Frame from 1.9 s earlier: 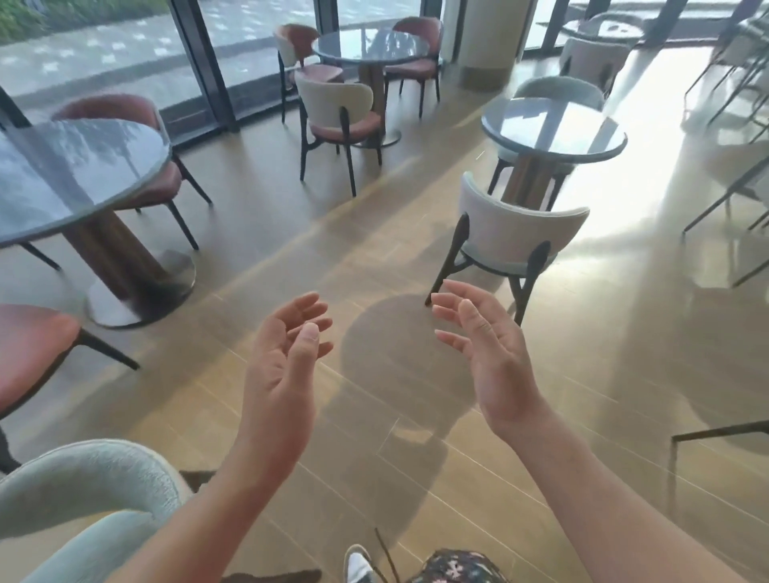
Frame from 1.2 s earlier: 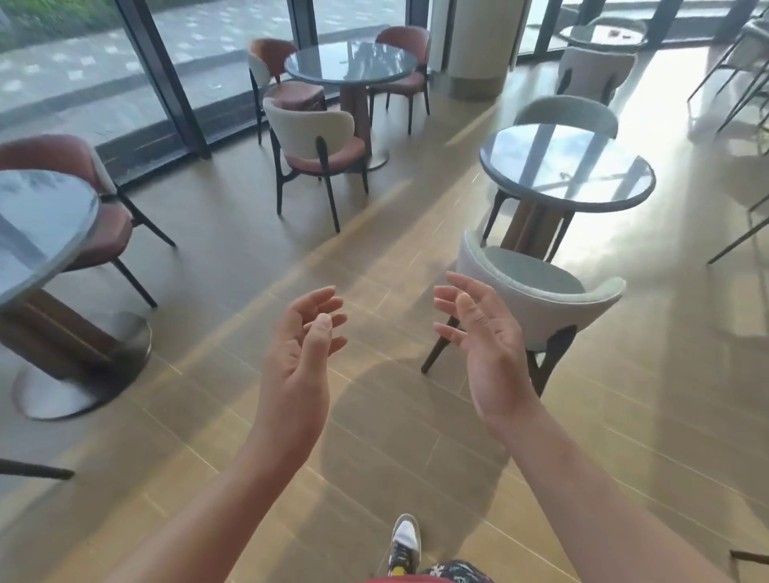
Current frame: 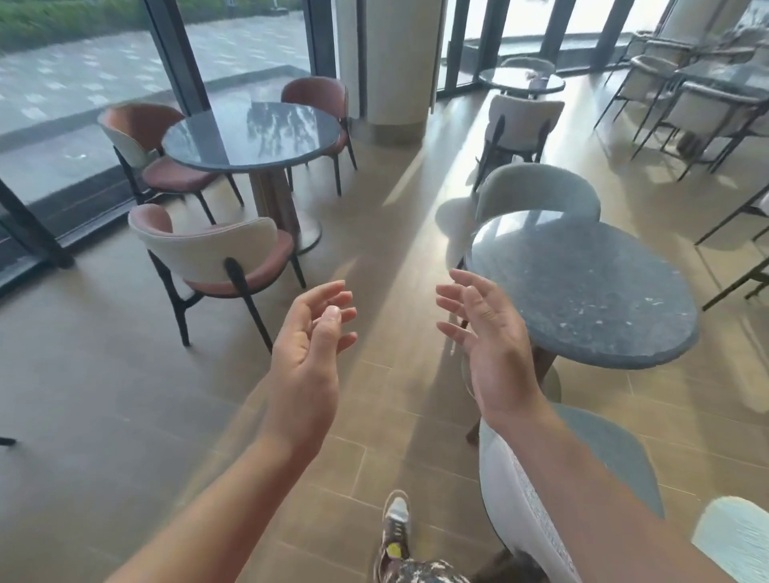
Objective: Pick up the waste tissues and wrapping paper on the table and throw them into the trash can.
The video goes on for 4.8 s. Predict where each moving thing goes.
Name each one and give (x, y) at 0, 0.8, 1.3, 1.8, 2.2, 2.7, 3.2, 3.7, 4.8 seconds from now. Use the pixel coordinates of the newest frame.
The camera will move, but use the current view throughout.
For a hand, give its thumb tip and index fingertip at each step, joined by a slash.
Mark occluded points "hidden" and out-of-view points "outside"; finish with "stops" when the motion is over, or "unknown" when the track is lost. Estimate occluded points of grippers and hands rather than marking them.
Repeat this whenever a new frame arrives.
left hand: (330, 309)/(345, 286) (375, 105)/(382, 101) (378, 67)/(385, 66) (407, 49)/(413, 47) (422, 39)/(427, 38) (427, 26)/(432, 26) (448, 22)/(452, 21) (465, 17)/(469, 17) (503, 15)/(506, 17)
right hand: (466, 292)/(450, 275) (435, 107)/(432, 106) (421, 71)/(421, 71) (442, 52)/(441, 54) (455, 40)/(455, 42) (455, 26)/(455, 28) (471, 24)/(471, 26) (488, 19)/(488, 21) (521, 18)/(522, 21)

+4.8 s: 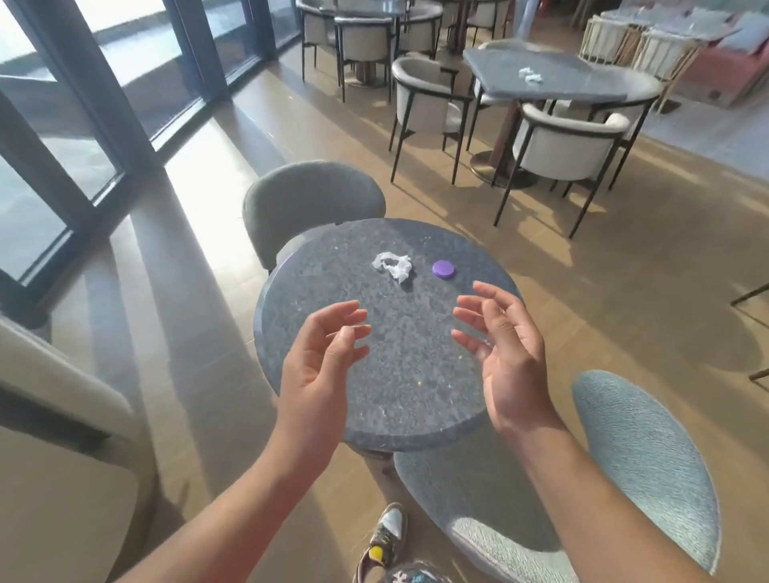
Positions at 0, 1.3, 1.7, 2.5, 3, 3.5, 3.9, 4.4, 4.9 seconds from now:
crumpled white tissue: (393, 266) (393, 266) (402, 264) (393, 257) (378, 252) (373, 256) (367, 252) (388, 253) (462, 293)
round purple lid: (443, 268) (443, 268) (443, 268) (443, 268) (443, 268) (438, 269) (441, 270) (467, 254) (551, 337)
left hand: (350, 327)/(360, 310) (393, 150)/(401, 146) (410, 246)/(408, 224) (392, 243)/(402, 232) (378, 223)/(390, 217) (375, 224)/(386, 220) (370, 222)/(382, 216) (384, 221)/(399, 212) (466, 259)/(475, 256)
right hand: (485, 302)/(470, 288) (464, 159)/(464, 157) (458, 189)/(459, 187) (462, 224)/(465, 222) (451, 224)/(457, 222) (429, 270)/(445, 258) (433, 269)/(440, 258) (474, 243)/(467, 233) (570, 317)/(555, 305)

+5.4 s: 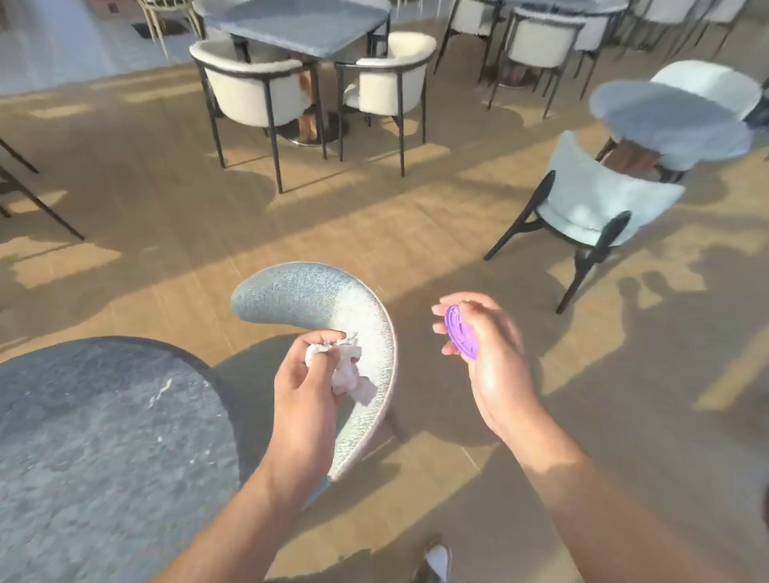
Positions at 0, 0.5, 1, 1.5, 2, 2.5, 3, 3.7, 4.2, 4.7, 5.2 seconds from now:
crumpled white tissue: (341, 365) (532, 294) (556, 170) (563, 95) (574, 43) (536, 19) outside outside outside outside outside
round purple lid: (461, 332) (660, 289) (643, 166) (629, 96) (625, 40) (579, 12) outside outside outside outside outside
left hand: (334, 351)/(345, 343) (523, 280)/(534, 271) (557, 160)/(557, 158) (564, 86)/(564, 87) (574, 39)/(575, 37) (537, 14)/(538, 15) outside outside outside outside outside
right hand: (464, 310)/(443, 307) (657, 268)/(636, 264) (643, 156)/(631, 152) (630, 91)/(621, 86) (625, 37)/(618, 34) (582, 11)/(575, 8) outside outside outside outside outside

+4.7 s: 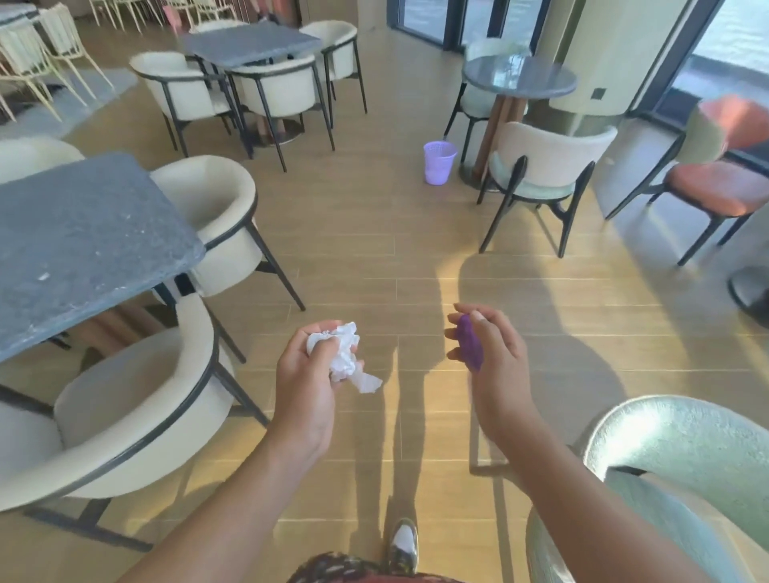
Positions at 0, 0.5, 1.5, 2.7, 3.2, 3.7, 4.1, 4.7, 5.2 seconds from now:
crumpled white tissue: (344, 353) (369, 236) (409, 128) (425, 83) (435, 85) (427, 112) (424, 151) (436, 178) (436, 177)
round purple lid: (470, 341) (440, 173) (450, 51) (459, 20) (470, 18) (461, 51) (454, 98) (453, 122) (453, 117)
left hand: (341, 341)/(345, 330) (370, 175)/(372, 172) (413, 62)/(416, 56) (431, 20)/(433, 20) (443, 27)/(445, 22) (437, 58)/(439, 54) (433, 103)/(435, 102) (437, 135)/(436, 139) (434, 123)/(435, 123)
right hand: (472, 316)/(452, 313) (442, 157)/(432, 158) (451, 42)/(446, 44) (466, 10)/(457, 15) (474, 14)/(469, 13) (465, 47)/(461, 49) (457, 94)/(452, 97) (456, 118)/(453, 122) (457, 114)/(453, 115)

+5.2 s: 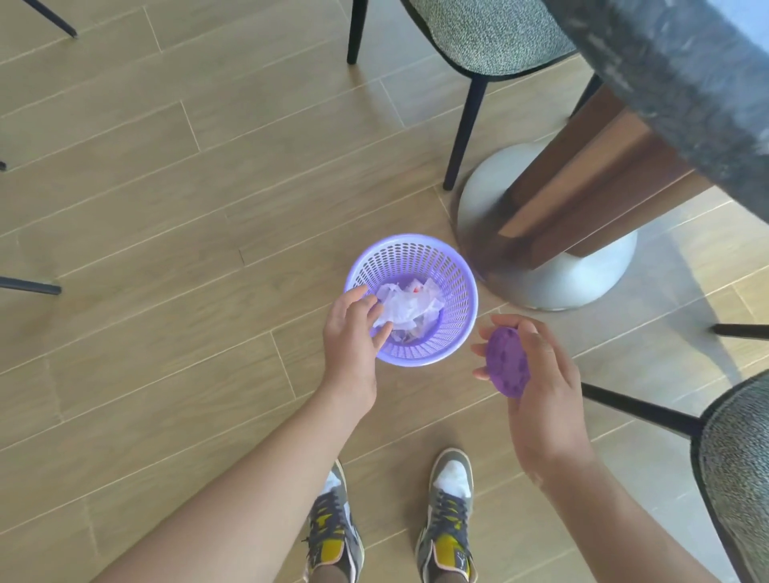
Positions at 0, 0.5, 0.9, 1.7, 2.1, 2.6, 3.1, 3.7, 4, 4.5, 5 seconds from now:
round purple lid: (507, 361) (424, 318) hidden hidden hidden hidden hidden hidden hidden hidden hidden
left hand: (368, 303)/(369, 291) (331, 321)/(337, 307) (319, 319)/(323, 305) unknown
right hand: (524, 327)/(491, 322) (428, 281)/(415, 294) (441, 278)/(440, 275) unknown

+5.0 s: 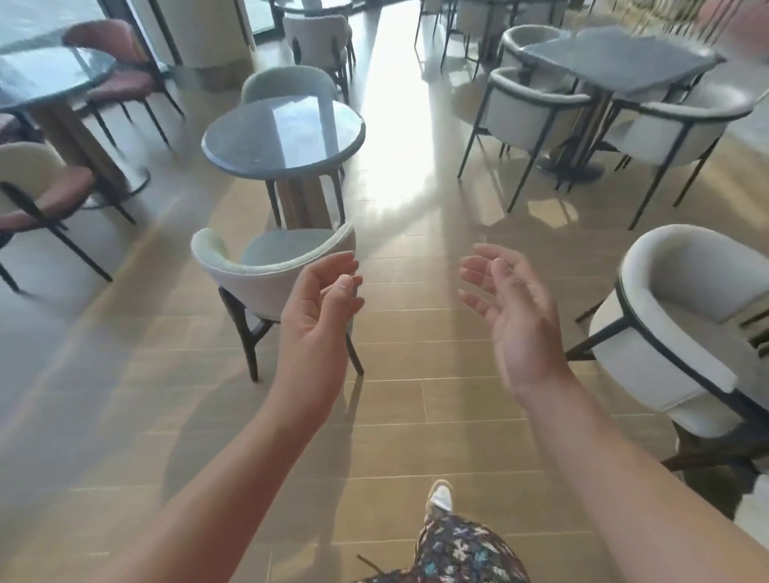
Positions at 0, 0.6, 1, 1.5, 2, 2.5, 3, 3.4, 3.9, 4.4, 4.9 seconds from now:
left hand: (344, 281)/(358, 260) (435, 70)/(440, 68) (426, 35)/(431, 31) outside outside outside outside outside outside outside outside
right hand: (494, 261)/(472, 249) (508, 70)/(496, 73) (480, 31)/(473, 34) outside outside outside outside outside outside outside outside

